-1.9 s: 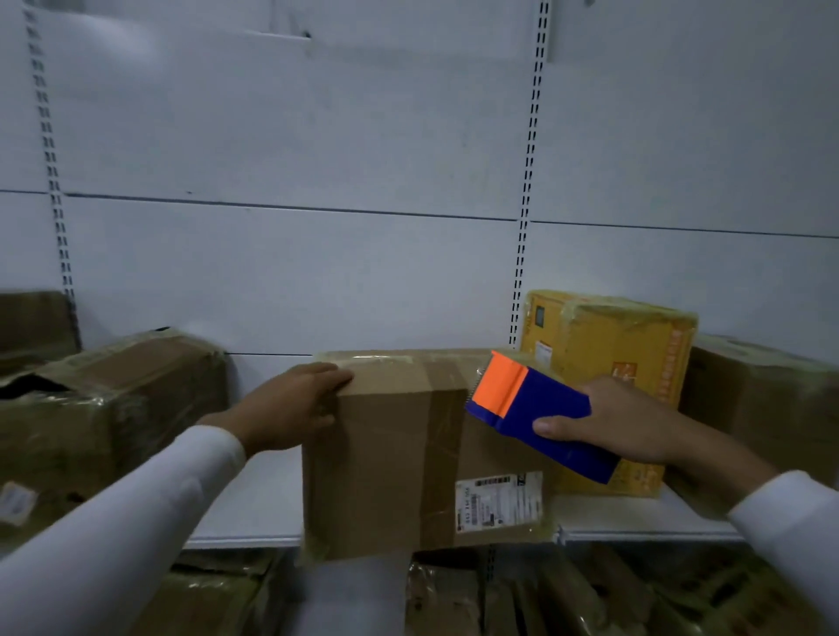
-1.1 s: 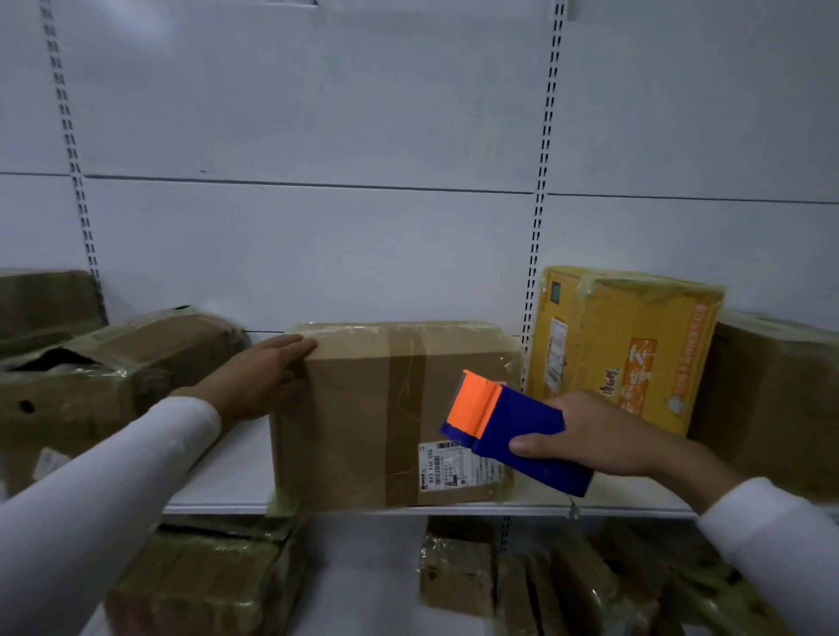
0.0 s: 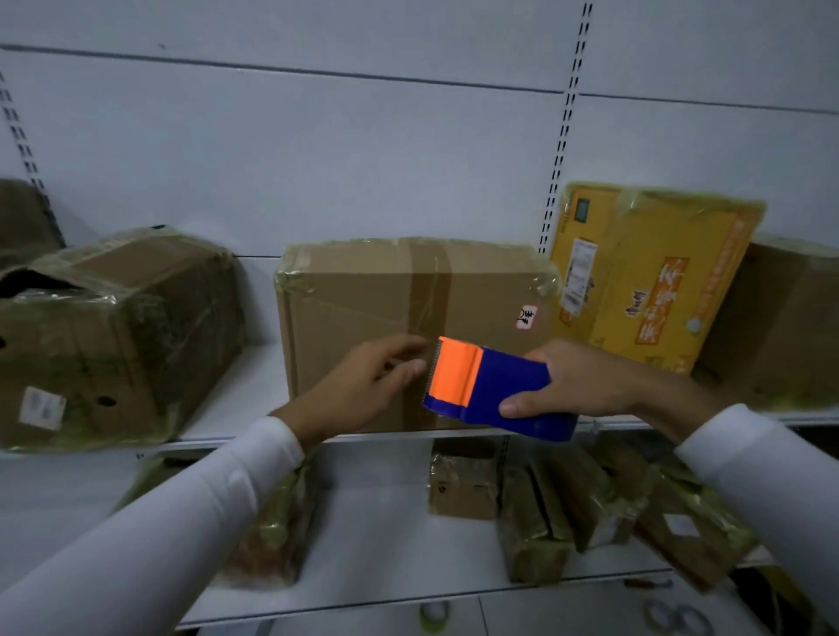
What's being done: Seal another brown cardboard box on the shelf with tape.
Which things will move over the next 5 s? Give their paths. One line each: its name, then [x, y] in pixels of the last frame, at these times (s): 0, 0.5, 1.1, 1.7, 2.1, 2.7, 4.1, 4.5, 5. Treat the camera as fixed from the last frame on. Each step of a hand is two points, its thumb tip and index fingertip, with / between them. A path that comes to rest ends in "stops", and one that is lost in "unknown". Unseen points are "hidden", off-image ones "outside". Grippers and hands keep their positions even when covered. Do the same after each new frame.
blue and orange tape dispenser: [498, 389] [537, 355] [597, 295] [511, 212] [484, 202] [478, 228] [461, 217] [428, 230] [415, 227]
left hand: [421, 363]/[434, 344] [460, 324]/[466, 338] [421, 272]/[415, 290] [286, 198]/[274, 219] [281, 215]/[271, 234] [294, 246]/[283, 266] [358, 246]/[355, 241] [320, 252]/[323, 246] [328, 240]/[334, 240]
right hand: [501, 402]/[507, 394] [545, 368]/[541, 360] [599, 300]/[603, 303] [508, 209]/[517, 224] [474, 204]/[486, 219] [468, 230]/[477, 244] [449, 219]/[463, 231] [416, 234]/[434, 247] [402, 225]/[420, 242]

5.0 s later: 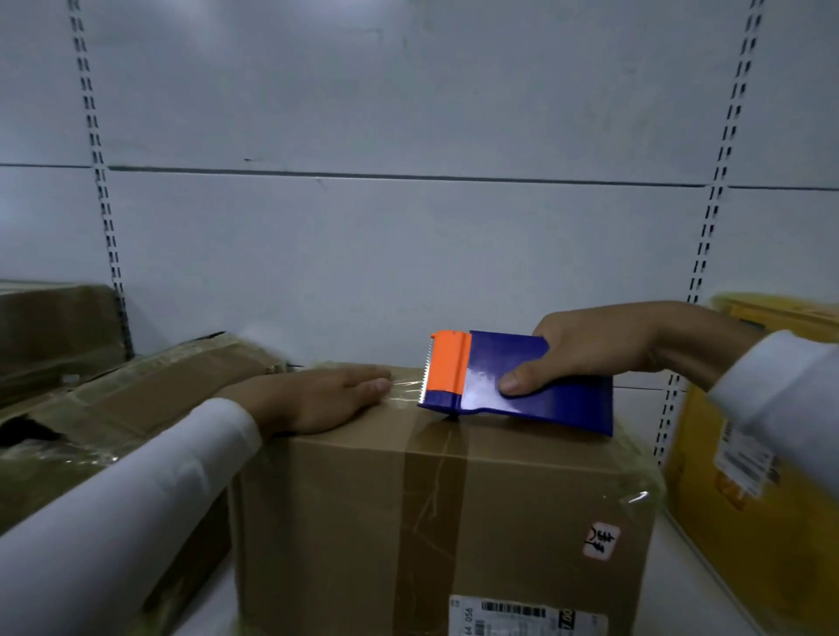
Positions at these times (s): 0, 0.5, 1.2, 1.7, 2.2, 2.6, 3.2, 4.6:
blue and orange tape dispenser: [515, 379] [553, 368] [665, 388] [757, 411] [646, 442] [702, 461] [654, 490] outside
brown cardboard box with shipping label: [439, 505] [439, 505] [439, 505] [439, 505] [439, 505] [439, 505] [439, 505] [517, 589]
left hand: [392, 379]/[400, 371] [387, 387]/[397, 379] [523, 380]/[516, 367] [524, 401]/[516, 377] [554, 393]/[544, 400] [558, 404]/[552, 387] [562, 416]/[561, 398] [580, 469]/[562, 445]
right hand: [499, 385]/[518, 394] [543, 367]/[562, 388] [679, 399]/[661, 412] [736, 412]/[747, 438] [631, 440]/[640, 472] [707, 461]/[688, 480] [626, 502]/[667, 510] outside

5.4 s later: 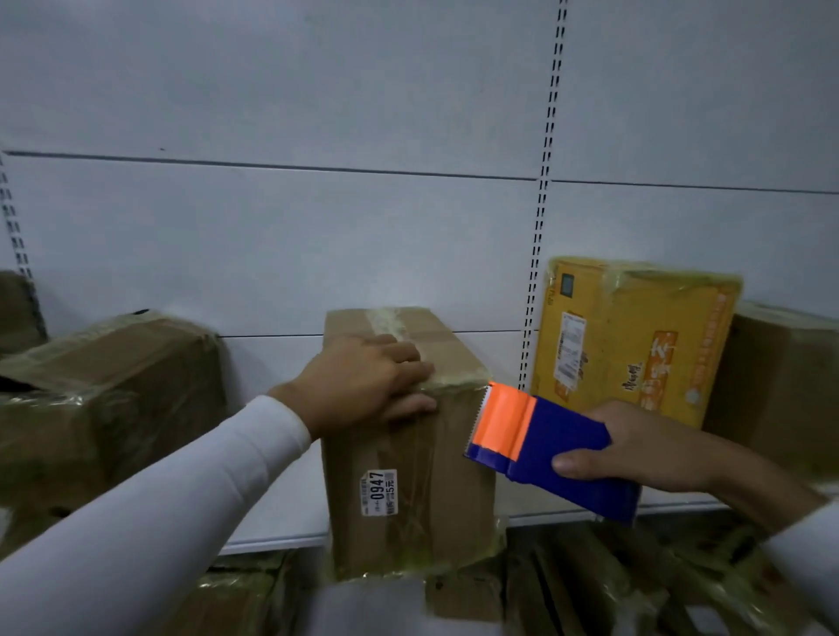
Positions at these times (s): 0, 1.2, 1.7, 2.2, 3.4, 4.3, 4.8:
blue and orange tape dispenser: [553, 449] [494, 460] [503, 475] [531, 454] [540, 382] [515, 384] [537, 380]
left hand: [438, 399]/[430, 368] [397, 438]/[423, 436] [422, 460]/[430, 467] [388, 442]/[377, 465] [288, 388]/[268, 416] [402, 396]/[399, 356] [361, 402]/[358, 372]
right hand: [555, 453]/[555, 462] [511, 480]/[493, 459] [522, 493]/[503, 474] [537, 466]/[529, 455] [533, 384]/[547, 389] [516, 388]/[515, 392] [535, 383]/[539, 392]

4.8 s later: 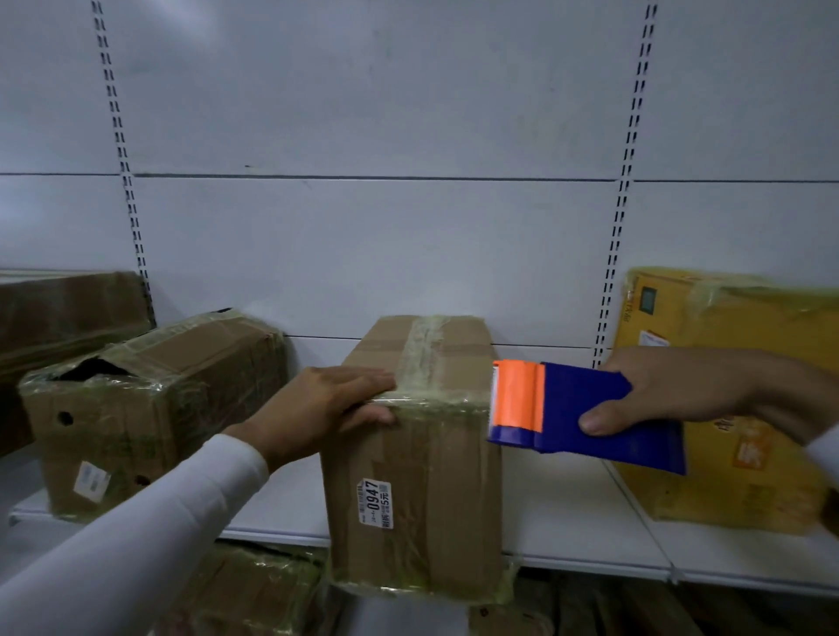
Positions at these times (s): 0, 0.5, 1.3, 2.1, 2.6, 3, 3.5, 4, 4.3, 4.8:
blue and orange tape dispenser: [585, 413] [594, 425] [603, 449] [652, 413] [665, 445] [716, 427] [726, 472] [642, 503] [613, 506] [597, 525]
brown cardboard box with shipping label: [417, 452] [417, 452] [417, 452] [415, 450] [440, 440] [426, 436] [482, 449] [488, 473] [496, 467] [493, 465]
left hand: [392, 415]/[395, 383] [497, 449]/[482, 372] [516, 442]/[481, 404] [388, 442]/[412, 393] [402, 382]/[399, 351] [604, 408]/[560, 367] [549, 459]/[533, 409] [405, 467]/[429, 412] [419, 444]/[431, 377] [496, 467]/[528, 448]
right hand: [580, 417]/[588, 426] [594, 432]/[598, 441] [562, 455]/[618, 440] [652, 414]/[672, 434] [657, 447]/[673, 460] [696, 419]/[741, 453] [728, 474]/[731, 490] [650, 512]/[654, 515] [619, 516]/[629, 520] [601, 544]/[603, 528]

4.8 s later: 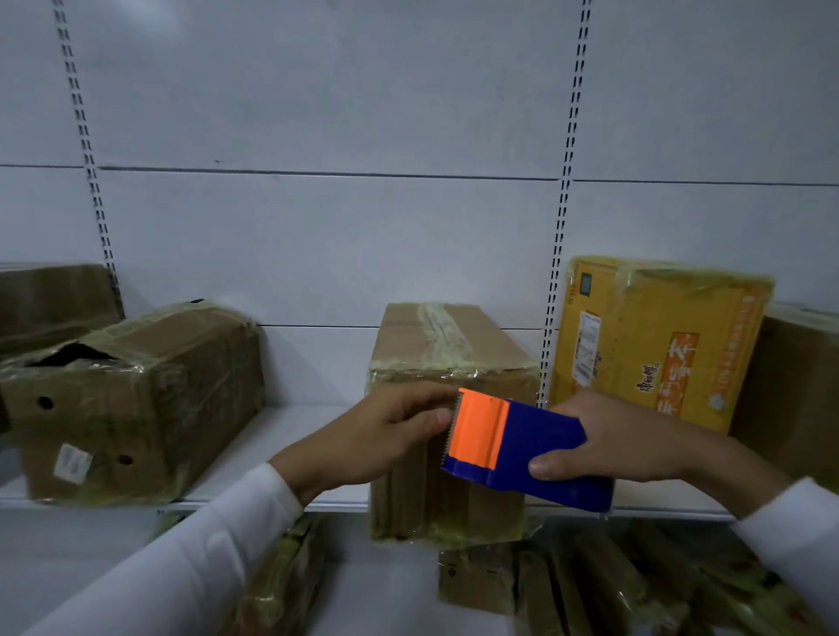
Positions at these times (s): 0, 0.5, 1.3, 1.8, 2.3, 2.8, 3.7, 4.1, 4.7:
blue and orange tape dispenser: [526, 449] [508, 431] [521, 374] [519, 371] [522, 374] [610, 375] [652, 395] [611, 409] [600, 396]
left hand: [449, 412]/[474, 397] [422, 398]/[431, 414] [369, 370]/[355, 378] [401, 354]/[388, 356] [434, 384]/[430, 330] [404, 382]/[412, 352] [517, 382]/[505, 353] [518, 389]/[500, 364] [549, 380]/[519, 351]
right hand: [526, 459]/[532, 453] [518, 440]/[515, 438] [501, 369]/[522, 375] [500, 369]/[526, 377] [502, 371]/[528, 378] [595, 374]/[617, 389] [642, 396]/[660, 408] [578, 414]/[622, 402] [582, 395]/[620, 413]

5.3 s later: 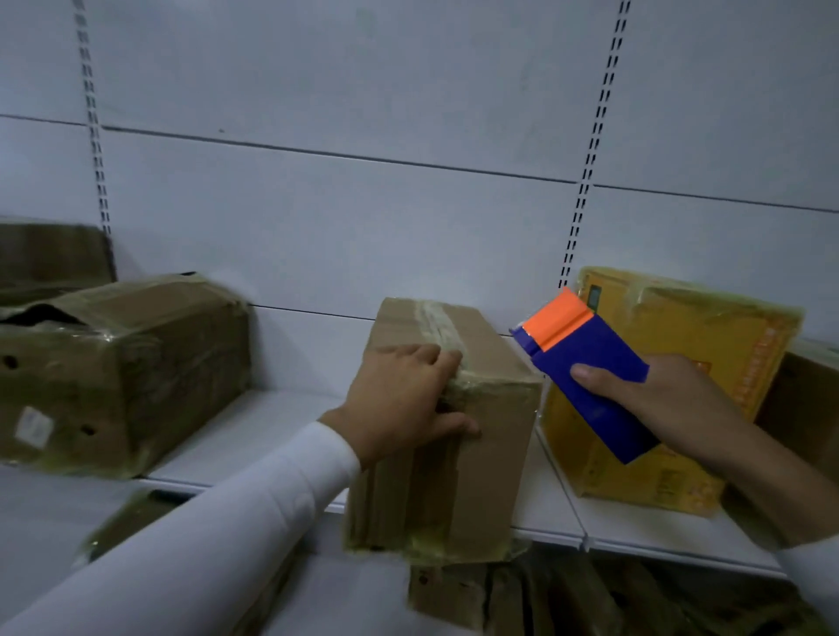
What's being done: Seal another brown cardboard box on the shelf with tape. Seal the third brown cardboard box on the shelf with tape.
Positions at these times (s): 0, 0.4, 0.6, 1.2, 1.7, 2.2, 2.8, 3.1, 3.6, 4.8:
blue and orange tape dispenser: [589, 372] [322, 284] [178, 315] [249, 354] [320, 372] [275, 348] [210, 350] [176, 358] [151, 375] [257, 286]
brown cardboard box with shipping label: [443, 426] [405, 426] stops
worn brown cardboard box with red print and holes: [118, 371] [118, 371] [129, 379] [178, 391] [229, 409] [230, 418] [205, 395] [187, 395] [178, 391] [178, 391]
left hand: [481, 425]/[460, 350] [246, 365]/[247, 315] [116, 331]/[120, 282] [108, 373]/[126, 334] [109, 365]/[146, 339] [90, 379]/[141, 332] [75, 352]/[99, 316] [74, 354]/[100, 318] [107, 331]/[151, 313] [92, 259]/[82, 271]
right hand: [578, 368]/[609, 406] [281, 296]/[367, 335] [135, 314]/[224, 347] [235, 350]/[262, 377] [309, 373]/[337, 398] [258, 344]/[296, 379] [193, 351]/[229, 377] [160, 359]/[195, 377] [133, 387]/[171, 391] [241, 286]/[276, 298]

